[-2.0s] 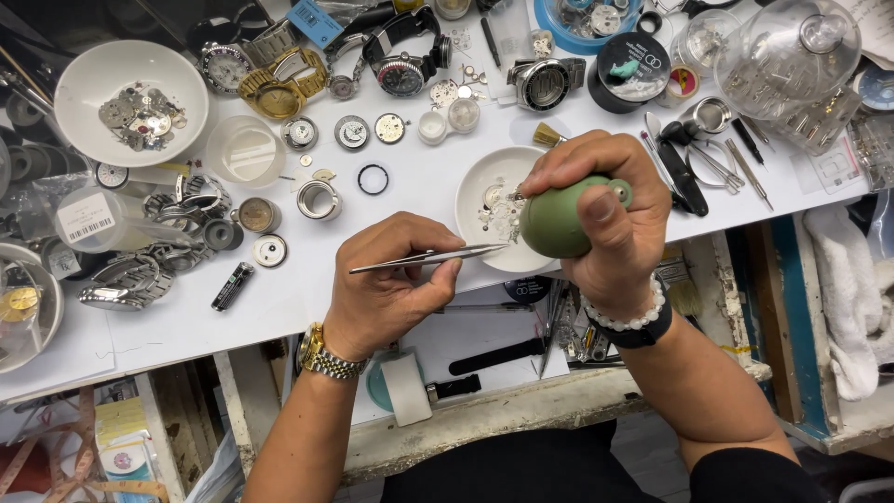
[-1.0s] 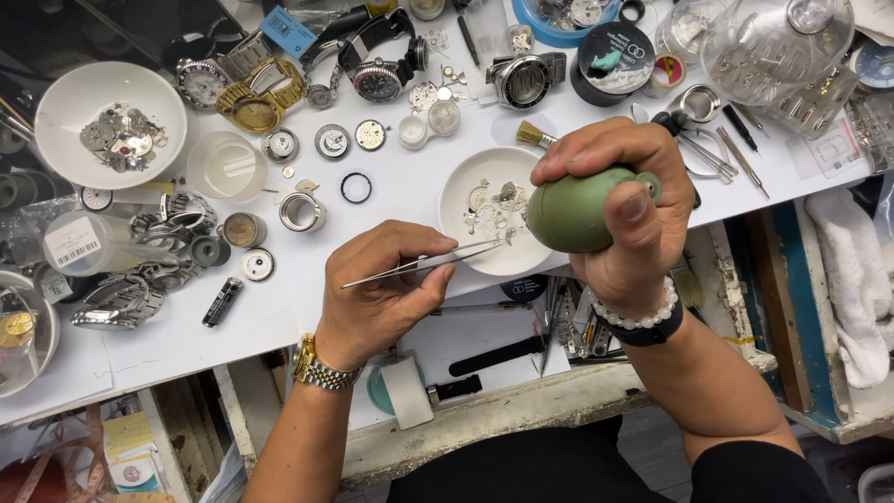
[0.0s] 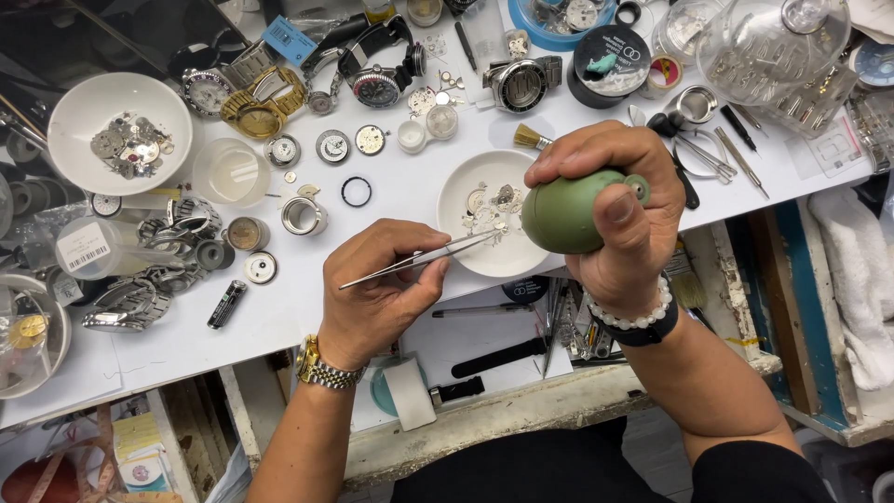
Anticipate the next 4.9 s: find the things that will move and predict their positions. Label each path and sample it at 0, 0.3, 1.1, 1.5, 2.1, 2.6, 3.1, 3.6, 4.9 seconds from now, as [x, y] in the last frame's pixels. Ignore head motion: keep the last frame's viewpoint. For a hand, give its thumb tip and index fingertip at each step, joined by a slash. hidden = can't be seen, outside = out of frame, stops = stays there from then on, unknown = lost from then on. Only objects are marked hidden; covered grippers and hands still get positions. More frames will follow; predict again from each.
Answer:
metal tweezers: [420, 257] [419, 260] [430, 261] [429, 255] [429, 254] [429, 253] [429, 255] [431, 255] [310, 194]
green rubber air blower: [573, 214] [573, 212] [546, 233] [542, 232] [543, 229] [542, 231] [544, 235] [548, 238] [637, 334]
small oval metal watch plate: [500, 228] [500, 230] hidden hidden hidden hidden hidden hidden [384, 171]
left hand: [446, 259]/[440, 243] [444, 260]/[439, 245] [454, 263]/[456, 253] [454, 262]/[456, 250] [457, 262]/[456, 250] [455, 261]/[457, 250] [457, 262]/[458, 249] [456, 264]/[457, 253] [327, 190]/[319, 184]
right hand: [612, 191]/[578, 170] [613, 194]/[577, 170] [564, 210]/[538, 194] [567, 203]/[539, 194] [564, 192]/[533, 188] [562, 188]/[534, 191] [564, 183]/[536, 196] [565, 184]/[542, 200] [708, 333]/[640, 291]

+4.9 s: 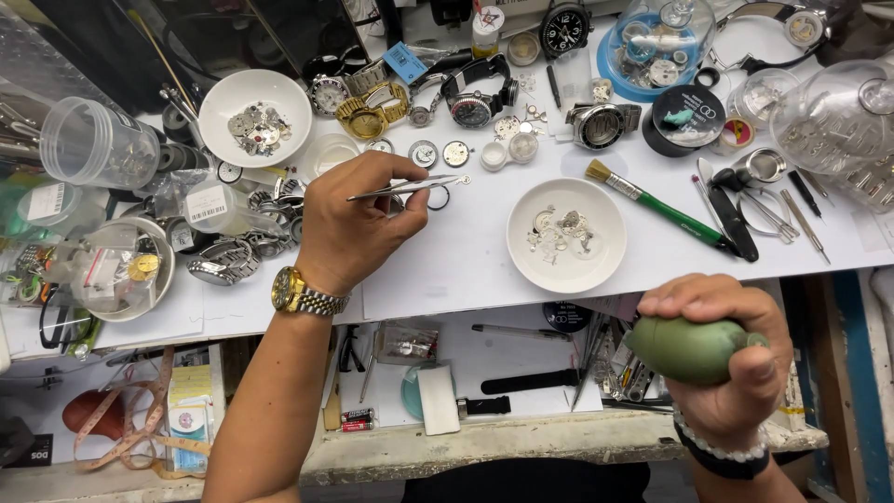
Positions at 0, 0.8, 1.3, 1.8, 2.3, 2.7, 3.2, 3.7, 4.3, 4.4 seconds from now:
metal tweezers: [407, 187] [474, 264] [486, 278] [501, 289] [505, 304] [514, 316] [519, 305] stops
green rubber air blower: [690, 349] [692, 381] [681, 394] stops
green-handled brush: [661, 208] [661, 208] [673, 204] [706, 210] [698, 290] [719, 240] [695, 211] [618, 208] [626, 202] [624, 201]
left hand: [420, 187]/[418, 179] [496, 265]/[494, 247] [506, 276]/[505, 261] [512, 285]/[519, 274] [513, 298]/[523, 291] [526, 306]/[533, 299] [533, 297]/[539, 288] stops
right hand: [760, 357]/[694, 318] [650, 382]/[674, 350] [650, 221]/[668, 190] [693, 225]/[706, 184] [696, 306]/[654, 265] [682, 250]/[663, 234] [662, 219]/[648, 213] [582, 232]/[583, 226] [584, 224]/[591, 220] [585, 222]/[592, 217]

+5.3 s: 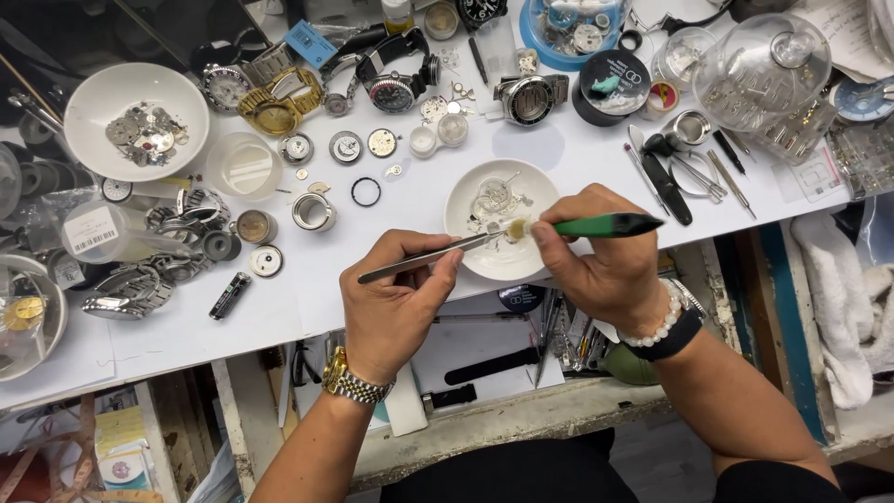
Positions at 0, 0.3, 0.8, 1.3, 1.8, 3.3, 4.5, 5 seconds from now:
metal tweezers: [430, 256] [431, 256] [347, 222] [280, 210] [282, 205] [288, 193] [284, 220] [287, 216]
green-handled brush: [587, 226] [643, 189] [659, 186] stops
small round metal watch plate: [511, 235] [510, 238] [442, 196] [373, 204] [370, 200] [361, 184] [362, 206] [361, 204]
left hand: [461, 255]/[451, 246] [462, 257]/[451, 246] [376, 214]/[362, 209] [313, 208]/[292, 200] [314, 207]/[299, 197] [314, 193]/[304, 185] [316, 219]/[308, 212] [314, 214]/[303, 205]
right hand: [534, 226]/[537, 225] [587, 191]/[580, 200] [609, 188]/[603, 192] stops

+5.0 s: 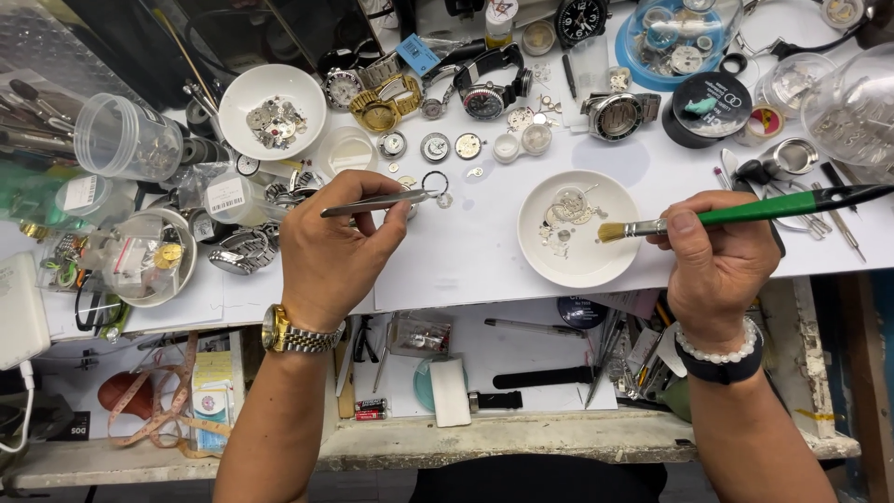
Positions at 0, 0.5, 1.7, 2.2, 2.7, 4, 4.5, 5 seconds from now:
metal tweezers: [380, 203] [380, 221] [386, 218] [385, 203] [442, 249] [514, 250] [539, 262] [530, 261]
green-handled brush: [745, 212] [740, 214] [742, 213] [745, 215] [745, 216] [749, 222] [669, 216] [645, 207]
left hand: [402, 204]/[395, 195] [402, 218]/[390, 211] [407, 212]/[398, 209] [405, 202]/[395, 197] [470, 249]/[461, 227] [540, 242]/[542, 230] [558, 258]/[564, 243] [549, 256]/[551, 243]
right hand: [684, 209]/[681, 212] [685, 209]/[680, 213] [683, 209]/[681, 213] [679, 211]/[679, 215] [685, 210]/[682, 208] [699, 209]/[683, 200] [627, 213]/[623, 208] [615, 208]/[607, 207]

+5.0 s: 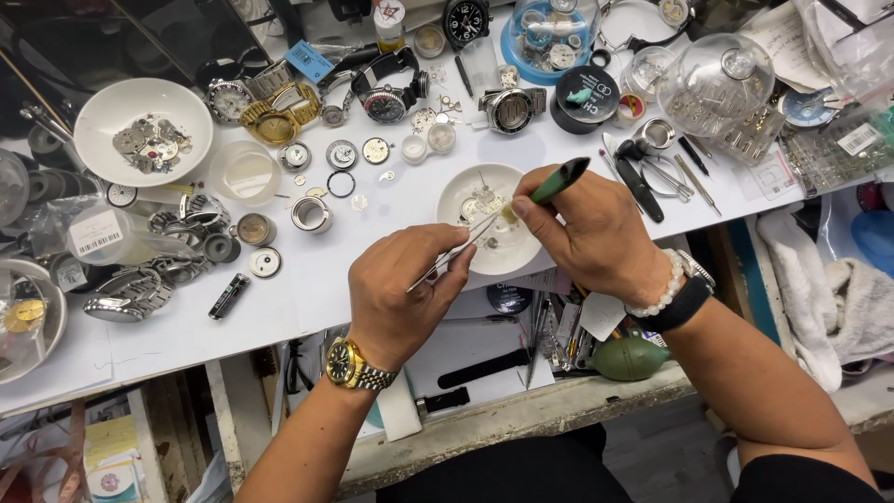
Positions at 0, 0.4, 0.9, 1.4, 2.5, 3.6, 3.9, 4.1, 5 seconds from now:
metal tweezers: [453, 253] [441, 243] [464, 231] [449, 241] [454, 247] [455, 258] [456, 261] stops
green-handled brush: [548, 189] [594, 175] [563, 182] [615, 169] [561, 190] [582, 207] [561, 198] [580, 202] [608, 200]
thin white plastic ring: hidden hidden hidden [509, 213] hidden [504, 222] [504, 224] [504, 225] [465, 209]
left hand: [470, 246]/[469, 233] [459, 238]/[458, 224] [482, 224]/[486, 217] [469, 228]/[472, 219] [475, 238]/[470, 230] [471, 250]/[469, 240] [473, 251]/[470, 240] stops
right hand: [522, 192]/[515, 192] [555, 182]/[548, 182] [532, 185]/[526, 185] [564, 177]/[556, 183] [525, 192]/[524, 193] [529, 215]/[521, 211] [530, 203]/[524, 204] [533, 210]/[528, 212] [554, 198]/[544, 197]

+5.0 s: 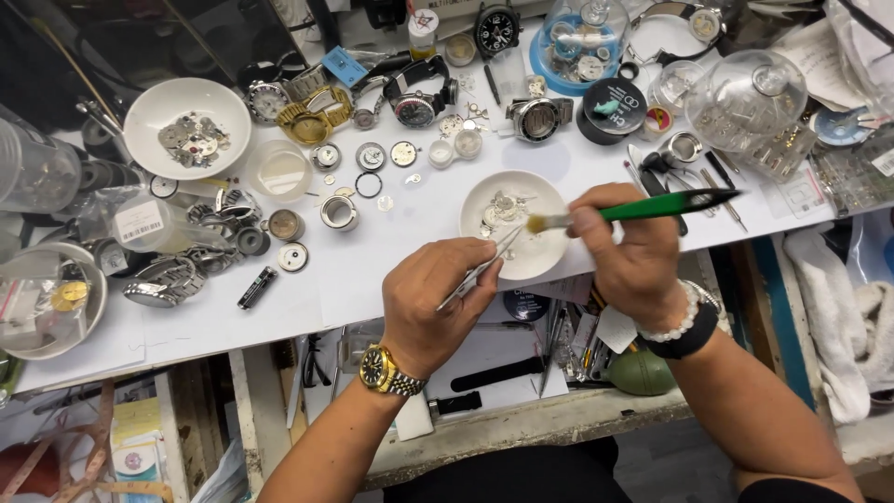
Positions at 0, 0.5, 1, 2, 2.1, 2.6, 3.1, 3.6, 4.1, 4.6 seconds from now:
metal tweezers: [479, 270] [402, 246] [411, 188] [444, 184] [438, 221] [447, 260] [456, 253] [464, 257] [463, 284] [436, 282]
green-handled brush: [634, 210] [660, 185] [657, 192] [655, 194] [643, 199] [626, 204] [601, 208] [611, 201] [614, 205] [584, 240]
thin white plastic ring: [491, 213] [468, 202] [461, 169] [507, 157] stops
small metal watch bridge: hidden hidden hidden hidden hidden [504, 199] [505, 197] [516, 196] [523, 212] [495, 212]
left hand: [499, 259]/[496, 248] [427, 236]/[417, 224] [426, 179]/[425, 171] [466, 181]/[462, 167] [466, 215]/[461, 199] [463, 255]/[469, 241] [467, 246]/[480, 233] [475, 246]/[487, 243] [474, 280]/[487, 270] [448, 278]/[455, 268]
right hand: [579, 206]/[569, 204] [620, 182]/[601, 190] [617, 188]/[600, 195] [611, 189]/[594, 192] [598, 191]/[587, 190] [578, 192]/[573, 182] [557, 193]/[553, 181] [571, 188]/[565, 177] [570, 204]/[565, 203] [544, 234]/[533, 228]

